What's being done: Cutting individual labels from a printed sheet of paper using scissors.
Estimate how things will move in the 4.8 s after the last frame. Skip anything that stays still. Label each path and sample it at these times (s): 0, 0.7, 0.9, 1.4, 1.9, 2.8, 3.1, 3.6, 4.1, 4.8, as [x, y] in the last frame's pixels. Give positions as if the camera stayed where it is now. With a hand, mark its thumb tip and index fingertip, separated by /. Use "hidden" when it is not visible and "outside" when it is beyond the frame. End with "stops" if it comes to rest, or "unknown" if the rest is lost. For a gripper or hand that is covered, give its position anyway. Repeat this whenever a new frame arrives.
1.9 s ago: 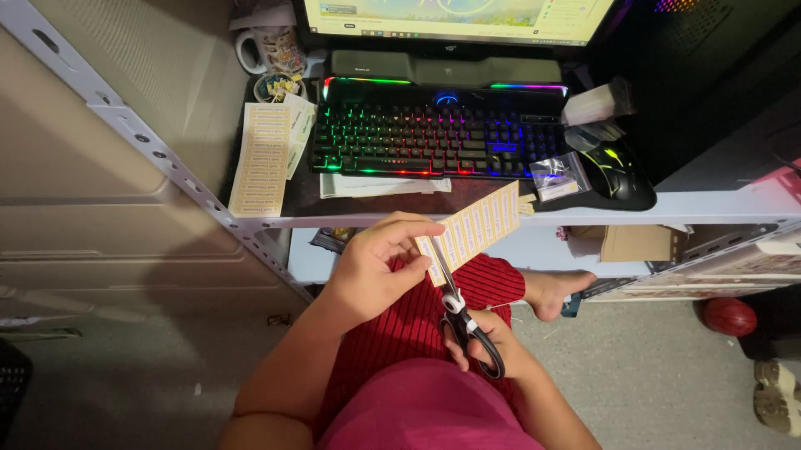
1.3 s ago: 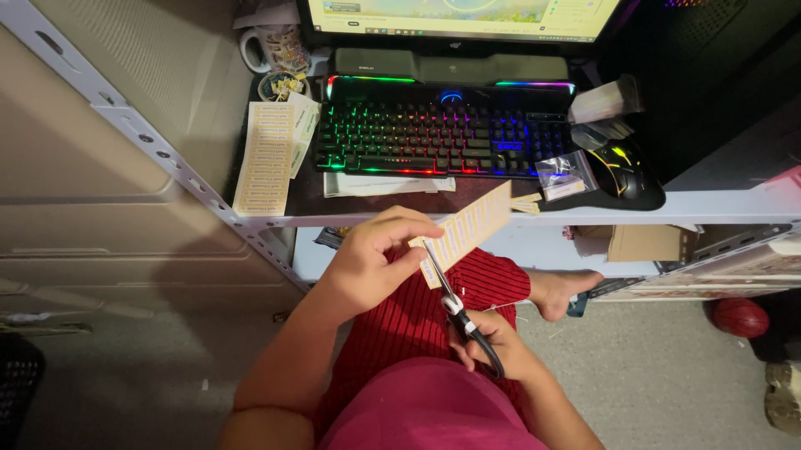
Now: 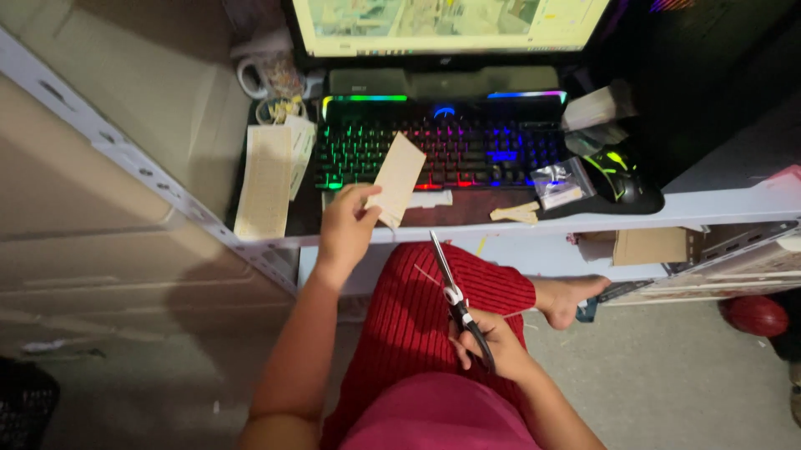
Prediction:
black and white scissors: [454, 297] [449, 286] [457, 273] [470, 268] [473, 270] [463, 278] [463, 294] [529, 250] [534, 264] [532, 273]
short yellow label sheet: [397, 177] [424, 198] [424, 198] [424, 198] [400, 184] [373, 199] stops
narrow yellow label strip: [387, 219] [404, 219] [401, 220] [400, 223] [408, 224] [423, 224] [438, 241] [447, 283] [445, 273] [463, 267]
left hand: [376, 207]/[381, 189] [388, 215]/[388, 211] [400, 214]/[399, 209] [413, 219]/[405, 220] [391, 202]/[387, 203] [406, 221]/[398, 229] [419, 242]/[409, 252] [439, 278]/[424, 282] [449, 275]/[447, 275] [460, 272]/[461, 261]
right hand: [464, 339]/[458, 343] [456, 326]/[444, 326] [460, 312]/[440, 307] [444, 300]/[444, 289] [445, 306]/[447, 293] [456, 311]/[439, 308] [465, 333]/[442, 334] [462, 288]/[469, 269] [457, 284]/[476, 272] [457, 289]/[477, 280]

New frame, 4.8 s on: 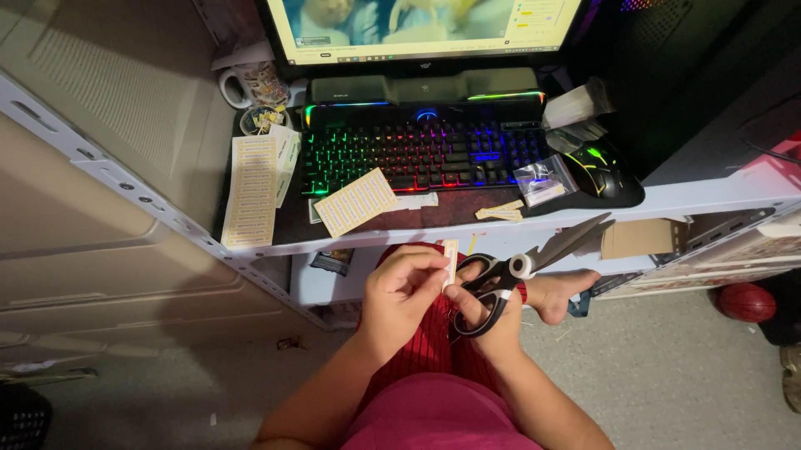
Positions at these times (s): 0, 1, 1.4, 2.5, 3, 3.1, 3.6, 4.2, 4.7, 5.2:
black and white scissors: [518, 267] [461, 301] [459, 302] [458, 310] [460, 310] [460, 310] [460, 308] [459, 307] [460, 312] [463, 315]
narrow yellow label strip: [449, 265] [433, 221] [436, 215] [444, 223] [447, 223] [448, 224] [446, 224] [447, 226] [452, 232] [455, 235]
left hand: [445, 270]/[446, 259] [432, 244]/[429, 225] [435, 240]/[434, 221] [445, 251]/[442, 225] [448, 252]/[445, 224] [449, 252]/[448, 227] [448, 252]/[447, 228] [448, 254]/[449, 230] [448, 257]/[453, 237] [452, 265]/[456, 240]
right hand: [445, 287]/[465, 277] [428, 343]/[423, 321] [444, 343]/[436, 322] [461, 355]/[436, 340] [466, 355]/[435, 337] [465, 355]/[435, 342] [472, 353]/[444, 357] [469, 351]/[449, 361] [470, 356]/[450, 365] [476, 359]/[449, 366]

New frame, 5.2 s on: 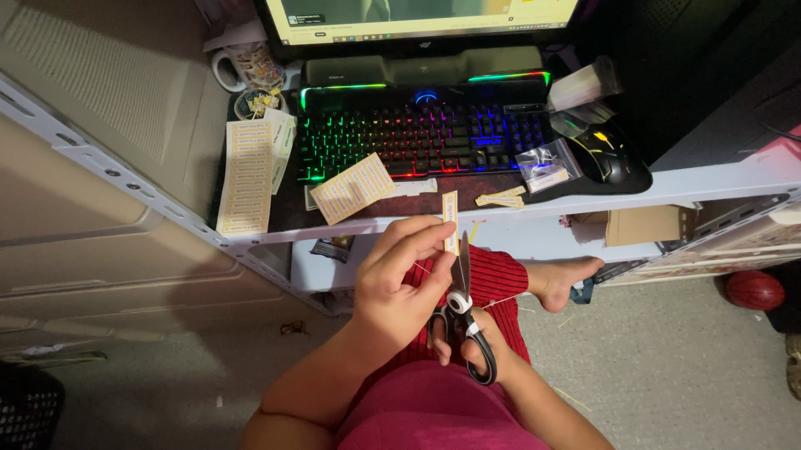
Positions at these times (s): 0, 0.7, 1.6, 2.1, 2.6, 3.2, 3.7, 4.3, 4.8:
left hand: [448, 253]/[451, 227] [451, 255]/[457, 231] [449, 255]/[456, 233] [447, 255]/[452, 233] [447, 255]/[452, 233] [446, 253]/[453, 230] [447, 252]/[452, 229] [443, 244]/[430, 216] [438, 240]/[437, 244]
right hand: [472, 349]/[446, 354] [476, 351]/[445, 351] [474, 350]/[447, 355] [473, 351]/[445, 357] [472, 352]/[444, 359] [469, 347]/[445, 356] [466, 346]/[447, 356] [459, 348]/[446, 358] [451, 348]/[444, 349]

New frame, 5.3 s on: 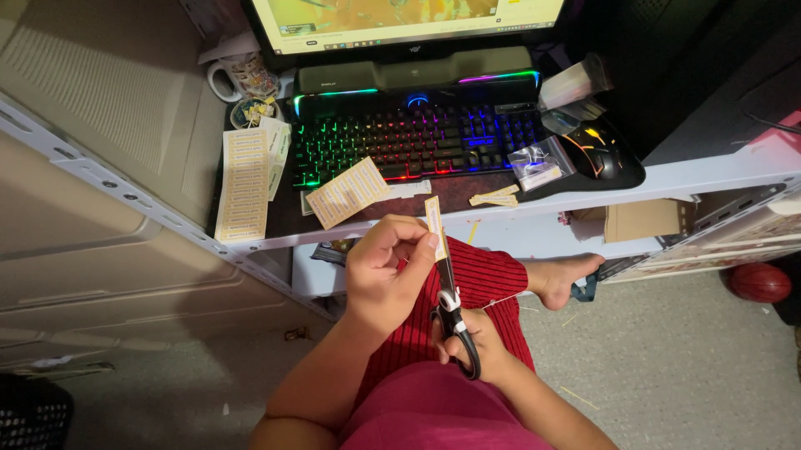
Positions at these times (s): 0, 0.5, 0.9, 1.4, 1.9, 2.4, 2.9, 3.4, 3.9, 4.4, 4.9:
narrow yellow label strip: [436, 229] [438, 232] [439, 233] [438, 236] [439, 236] [438, 235] [438, 237] [441, 240] stops

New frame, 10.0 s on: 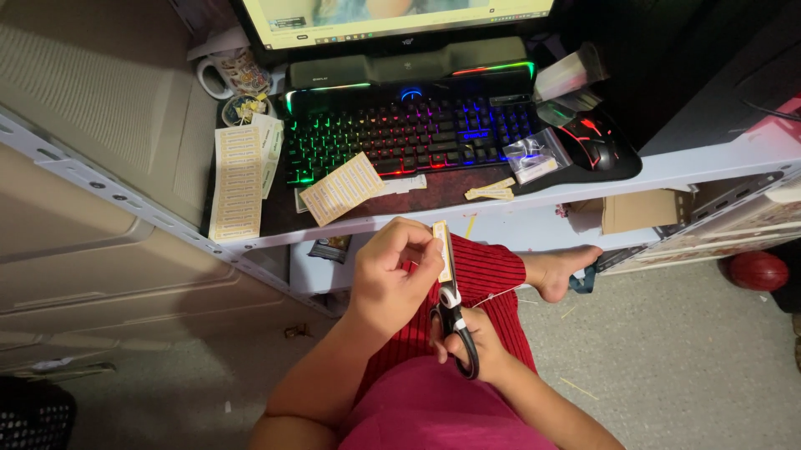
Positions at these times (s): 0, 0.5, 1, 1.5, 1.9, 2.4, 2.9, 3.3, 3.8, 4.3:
black and white scissors: [449, 299] [449, 300] [450, 300] [451, 298] [516, 252] [536, 238] [515, 252] [526, 239] [551, 233] [562, 243]
narrow yellow label strip: [443, 251] [442, 253] [442, 255] [442, 256] [442, 268] [436, 285] [439, 283] [438, 279] [445, 268] [456, 257]
left hand: [436, 243]/[431, 252] [436, 245]/[431, 252] [436, 246]/[431, 252] [436, 248]/[431, 254] [441, 256]/[434, 263] [439, 273]/[431, 279] [440, 271]/[432, 279] [437, 267]/[429, 275] [443, 268]/[446, 270] [454, 273]/[451, 260]
right hand: [452, 345]/[442, 355] [453, 346]/[442, 356] [451, 346]/[440, 356] [455, 343]/[441, 349] [473, 292]/[460, 280] [454, 265]/[472, 252] [445, 274]/[462, 260] [442, 267]/[459, 251] [451, 250]/[475, 241] [462, 250]/[510, 236]

